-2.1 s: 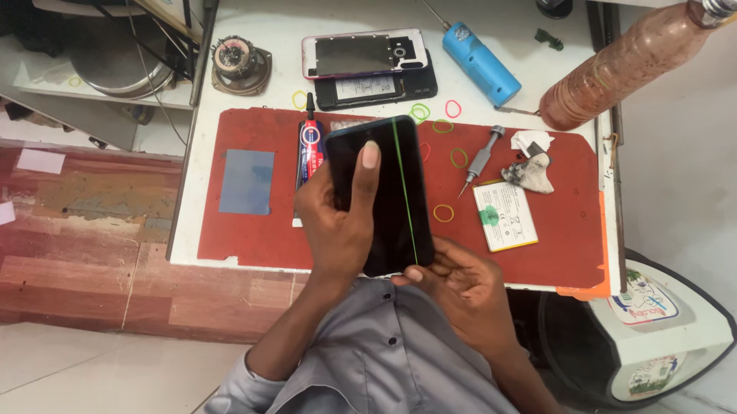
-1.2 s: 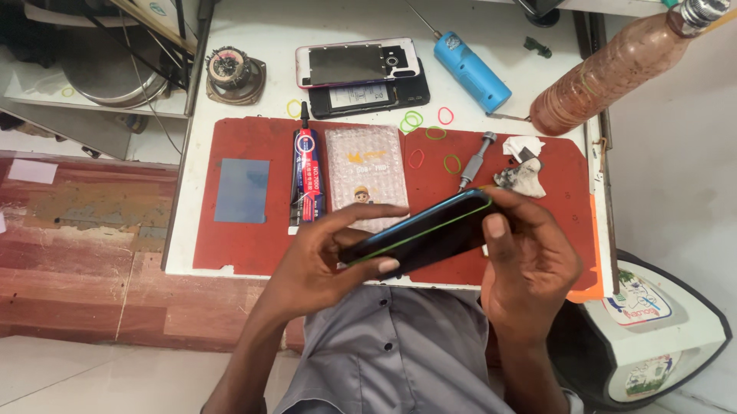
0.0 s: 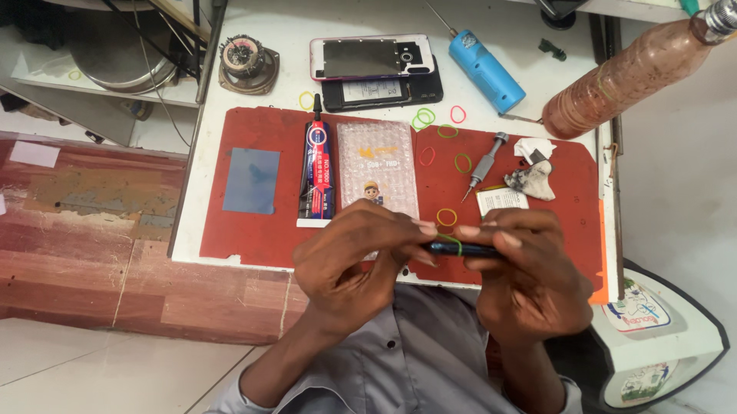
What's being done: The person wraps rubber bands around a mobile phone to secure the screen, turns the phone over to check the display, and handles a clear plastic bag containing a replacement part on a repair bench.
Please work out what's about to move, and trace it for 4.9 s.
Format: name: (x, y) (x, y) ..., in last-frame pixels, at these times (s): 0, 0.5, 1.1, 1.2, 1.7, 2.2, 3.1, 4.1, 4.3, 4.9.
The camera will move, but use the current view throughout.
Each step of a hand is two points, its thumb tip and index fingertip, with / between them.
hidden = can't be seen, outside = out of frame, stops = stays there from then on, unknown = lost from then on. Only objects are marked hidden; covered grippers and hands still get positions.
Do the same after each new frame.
black smartphone with blue edges: (455, 250) (428, 193) (407, 187) (397, 189) (400, 193) (383, 183) (439, 267) (408, 214) (401, 210) (352, 212)
green rubber band: (457, 245) (403, 183) (387, 186) (376, 189) (386, 183) (370, 176) (424, 275) (390, 217) (383, 212) (330, 227)
yellow rubber band: (446, 216) (446, 216) (488, 212) (495, 215) (453, 217) (510, 262) (495, 266) (436, 218) (428, 212) (367, 208)
left hand: (410, 236)/(417, 225) (396, 185)/(393, 163) (416, 181)/(406, 140) (399, 174)/(389, 121) (439, 211)/(436, 209) (419, 203)/(408, 197) (452, 289)/(477, 240) (384, 165)/(439, 170) (380, 162)/(427, 167) (294, 167)/(340, 167)
right hand: (479, 241)/(502, 223) (456, 221)/(466, 198) (499, 207)/(495, 204) (510, 214)/(497, 208) (473, 218)/(458, 214) (656, 306)/(601, 290) (459, 330)/(444, 209) (457, 265)/(420, 243) (482, 217)/(428, 227) (457, 187)/(464, 170)

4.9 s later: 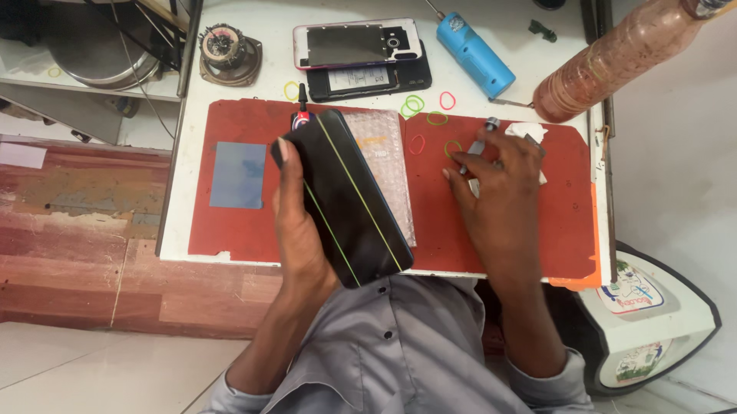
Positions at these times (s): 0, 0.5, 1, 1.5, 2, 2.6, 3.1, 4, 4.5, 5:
black smartphone with blue edges: (343, 199) (399, 216) (363, 174) (421, 243) (423, 269) (462, 260) (440, 281) (412, 260) (358, 230) (357, 223)
green rubber band: (321, 215) (382, 211) (349, 172) (409, 224) (412, 242) (439, 260) (423, 254) (404, 247) (339, 223) (341, 220)
yellow rubber band: (358, 193) (420, 218) (386, 155) (432, 255) (438, 289) (504, 261) (443, 289) (421, 277) (378, 234) (378, 225)
lime green rubber band: (453, 148) (454, 171) (447, 218) (574, 245) (468, 260) (537, 288) (462, 277) (444, 237) (368, 182) (362, 175)
left hand: (281, 153)/(330, 152) (430, 213)/(391, 137) (403, 196)/(392, 197) (445, 260)/(452, 167) (444, 285)/(455, 144) (485, 289)/(410, 157) (420, 313)/(475, 226) (424, 287)/(444, 179) (373, 221)/(352, 141) (377, 214)/(343, 140)
right hand: (451, 172)/(458, 153) (465, 174)/(460, 174) (523, 260)/(509, 272) (527, 288)/(556, 150) (502, 332)/(479, 307) (671, 285)/(665, 178) (452, 306)/(432, 231) (496, 206)/(482, 201) (468, 138)/(470, 123) (448, 96)/(460, 91)

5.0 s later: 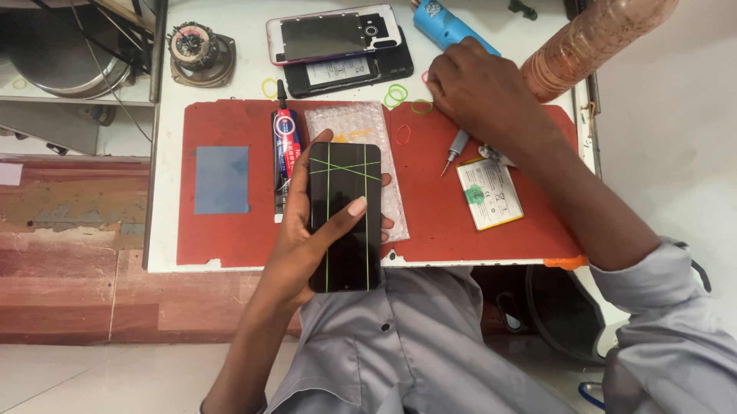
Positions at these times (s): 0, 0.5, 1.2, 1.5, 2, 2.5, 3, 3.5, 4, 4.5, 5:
black smartphone with blue edges: (344, 217) (370, 202) (384, 181) (368, 178) (422, 195) (432, 255) (415, 267) (423, 229) (418, 244) (369, 221) (362, 226)
green rubber band: (328, 215) (354, 204) (369, 185) (350, 202) (408, 215) (431, 276) (437, 262) (444, 244) hidden hidden hidden
yellow rubber band: (366, 219) (393, 190) (407, 170) (387, 172) (425, 194) (438, 238) (421, 230) (400, 219) hidden hidden hidden
lime green rubber band: (346, 168) (364, 157) (377, 139) (332, 138) (361, 166) (369, 251) (376, 337) hidden hidden hidden (345, 288)
pink rubber band: (426, 77) (403, 195) (509, 243) (505, 240) (500, 235) (462, 273) (532, 260) (450, 236) (455, 240) (395, 202) (370, 178)
left hand: (364, 207)/(325, 132) (411, 198)/(402, 200) (436, 202)/(416, 198) (385, 197)/(365, 150) (418, 259)/(417, 211) (433, 303)/(473, 208) (431, 286)/(436, 212) (453, 247)/(392, 178) (403, 247)/(445, 205) (397, 260)/(365, 151) (387, 250)/(358, 164)
right hand: (432, 80)/(444, 75) (421, 194)/(418, 189) (518, 259)/(551, 156) (437, 290)/(461, 174) (463, 240)/(491, 184) (457, 318)/(444, 227) (643, 321)/(572, 271) (515, 234)/(559, 147) (451, 263)/(438, 209) (497, 160)/(492, 148) (426, 111)/(430, 105)

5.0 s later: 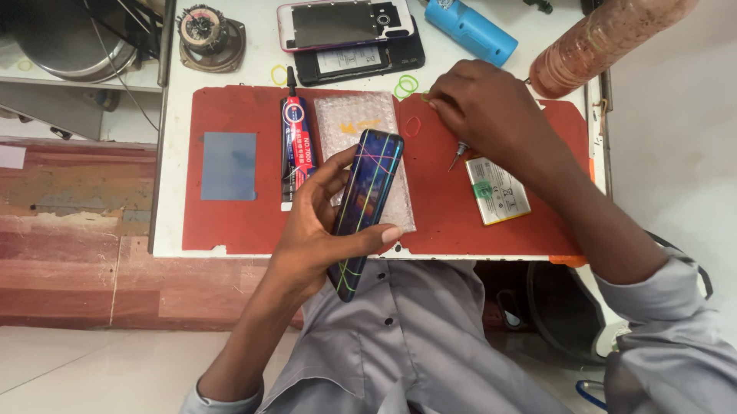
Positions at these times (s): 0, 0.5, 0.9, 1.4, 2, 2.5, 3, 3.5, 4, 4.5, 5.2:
black smartphone with blue edges: (366, 213) (387, 224) (426, 230) (387, 214) (442, 257) (453, 237) (447, 218) (461, 203) (460, 185) (467, 244) (429, 225)
lime green rubber band: (348, 274) (366, 298) (392, 298) (346, 278) hidden hidden (387, 279) (427, 287) hidden hidden hidden
pink rubber band: (378, 160) (403, 172) (451, 181) (413, 168) (483, 252) (482, 214) (481, 174) (477, 143) (471, 147) (468, 178) (464, 211)
green rubber band: (427, 97) (441, 165) (479, 179) (541, 202) (465, 247) (469, 230) (506, 249) (537, 241) (560, 283) (483, 215) (433, 223)
left hand: (391, 236)/(364, 151) (404, 252)/(420, 169) (437, 255)/(457, 185) (376, 248)/(448, 182) (408, 281)/(519, 189) (412, 239)/(482, 207) (447, 266)/(442, 186) (477, 247)/(446, 175) (486, 243)/(421, 157) (423, 257)/(468, 241) (419, 274)/(430, 174)
right hand: (432, 101)/(437, 94) (459, 169)/(453, 161) (484, 195)/(479, 186) (671, 198)/(670, 200) (474, 285)/(450, 207) (468, 282)/(447, 194) (517, 316)/(484, 301) (651, 346)/(713, 283) (537, 289)/(639, 190) (453, 252)/(454, 192) (548, 202)/(452, 199)

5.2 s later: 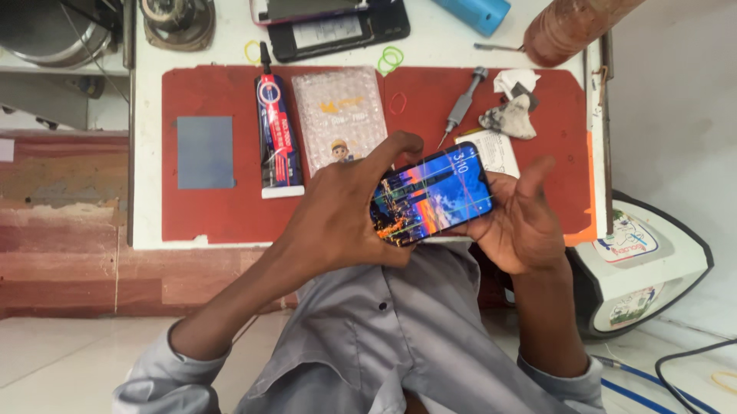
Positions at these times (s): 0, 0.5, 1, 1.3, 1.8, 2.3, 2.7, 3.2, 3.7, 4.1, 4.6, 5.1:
black smartphone with blue edges: (421, 198) (416, 179) (422, 173) (423, 169) (424, 181) (430, 185) (428, 184) (430, 179) (431, 171) (421, 171) (392, 168) (323, 169)
pink rubber band: (458, 182) (456, 155) (458, 141) (458, 139) (466, 146) (475, 145) (472, 144) (475, 142) (475, 139) (459, 139) (422, 126) (325, 109)
green rubber band: (424, 195) (425, 187) (426, 175) (424, 174) (431, 180) (437, 181) (435, 178) (435, 175) (435, 169) (421, 172) (371, 167) (323, 162)
left hand: (410, 250)/(419, 142) (415, 234)/(403, 129) (425, 233)/(393, 142) (419, 229)/(393, 135) (427, 239)/(397, 150) (438, 241)/(415, 156) (436, 238)/(412, 152) (440, 242)/(409, 137) (427, 237)/(406, 128) (427, 232)/(400, 103) (410, 229)/(354, 98) (341, 205)/(311, 115)
right hand: (550, 169)/(447, 169) (522, 146)/(518, 109) (454, 202)/(487, 121) (445, 209)/(485, 117) (455, 196)/(494, 114) (460, 199)/(521, 113) (454, 197)/(511, 112) (457, 191)/(525, 107) (455, 204)/(542, 112) (447, 202)/(528, 109) (470, 161)/(511, 83) (412, 56)/(413, 44)

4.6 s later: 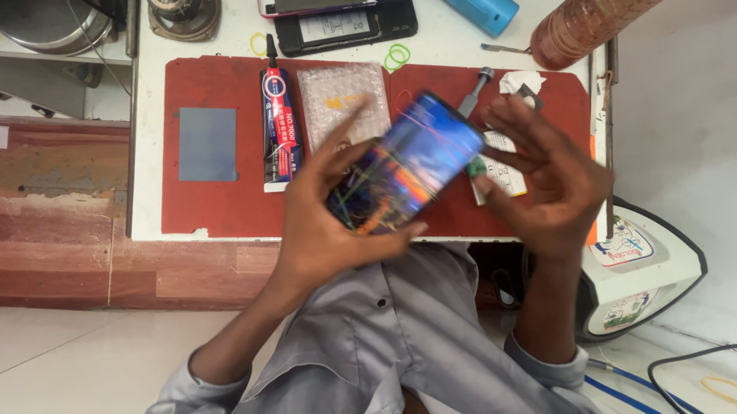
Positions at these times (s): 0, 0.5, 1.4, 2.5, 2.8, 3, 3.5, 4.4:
black smartphone with blue edges: (401, 173) (331, 172) (437, 227) (395, 150) (409, 128) (441, 143) (426, 193) (422, 182)
lime green rubber band: hidden (326, 252) (373, 255) (421, 215) (432, 205) (473, 214) (476, 191) (471, 168)
pink rubber band: (432, 132) (334, 113) (473, 206) (363, 91) (392, 93) (410, 109) hidden hidden
green rubber band: (379, 171) (331, 165) (431, 233) (389, 139) (414, 138) (441, 151) (396, 207) hidden
bright green rubber band: (394, 60) (394, 60) (448, 150) (521, 227) (480, 178) (517, 174) (538, 210) (501, 191)
left hand: (417, 234)/(364, 103) (349, 209)/(319, 117) (413, 301)/(442, 189) (436, 191)/(376, 116) (389, 210)/(354, 137) (442, 225)/(297, 82) (401, 243)/(455, 136) (411, 239)/(441, 129)
right hand: (477, 167)/(519, 92) (420, 62)/(422, 50) (463, 139)/(461, 127) (470, 280)/(511, 142) (448, 201)/(468, 144) (485, 188)/(500, 141) (499, 240)/(513, 150) (489, 200)/(496, 143)

